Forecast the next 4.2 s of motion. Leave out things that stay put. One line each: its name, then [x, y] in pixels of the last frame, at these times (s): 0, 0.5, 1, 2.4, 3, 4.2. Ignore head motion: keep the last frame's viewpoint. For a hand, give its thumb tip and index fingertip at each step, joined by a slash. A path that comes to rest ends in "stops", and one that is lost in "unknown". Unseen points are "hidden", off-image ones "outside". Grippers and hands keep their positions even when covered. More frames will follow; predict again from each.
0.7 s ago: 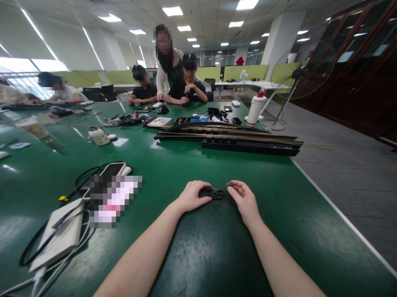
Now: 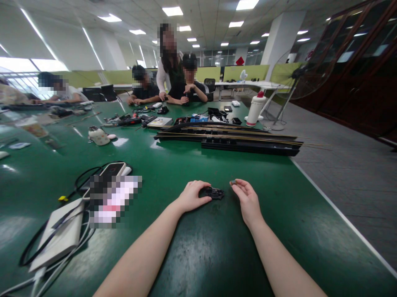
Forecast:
small gray metallic part: [233, 182] [233, 182] [233, 182] [233, 182] [227, 184] [215, 193]
right hand: [233, 184]/[235, 181] [233, 184]/[236, 181] [233, 185]/[236, 181] [233, 184]/[236, 180] [226, 187]/[227, 182] [218, 199]/[212, 192]

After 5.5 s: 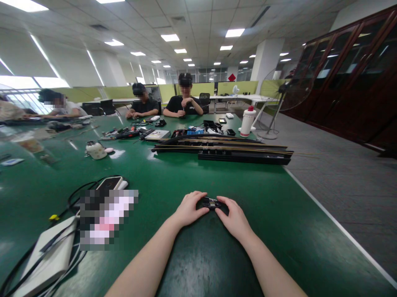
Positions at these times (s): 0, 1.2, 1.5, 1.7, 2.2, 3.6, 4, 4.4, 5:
small gray metallic part: [212, 204] [212, 204] [212, 204] [212, 204] [211, 205] [214, 207] [214, 207] [216, 203] [226, 194]
right hand: [218, 209]/[216, 198] [218, 209]/[216, 200] [218, 209]/[215, 200] [218, 209]/[215, 200] [218, 209]/[216, 200] [214, 213]/[212, 206] [215, 211]/[213, 205] [217, 206]/[217, 201] [225, 198]/[227, 193]

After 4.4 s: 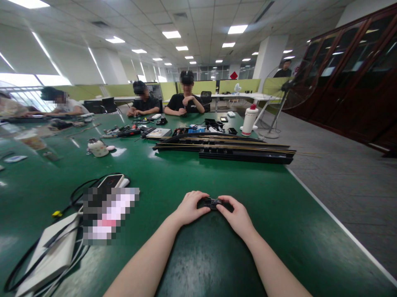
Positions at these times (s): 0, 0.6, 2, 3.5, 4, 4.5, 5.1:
small gray metallic part: [218, 202] [227, 193] [233, 191] [215, 201] stops
right hand: [219, 205]/[218, 199] [226, 196]/[229, 192] [234, 193]/[235, 190] [217, 206]/[215, 199] [215, 210]/[212, 203] [220, 205]/[217, 198] [223, 204]/[218, 198]

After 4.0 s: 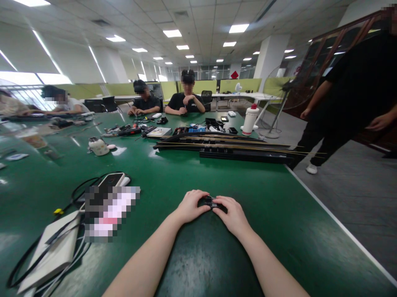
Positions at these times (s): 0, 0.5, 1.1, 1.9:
right hand: [215, 209]/[212, 202] [221, 204]/[217, 197] [223, 203]/[218, 197] [224, 203]/[218, 197]

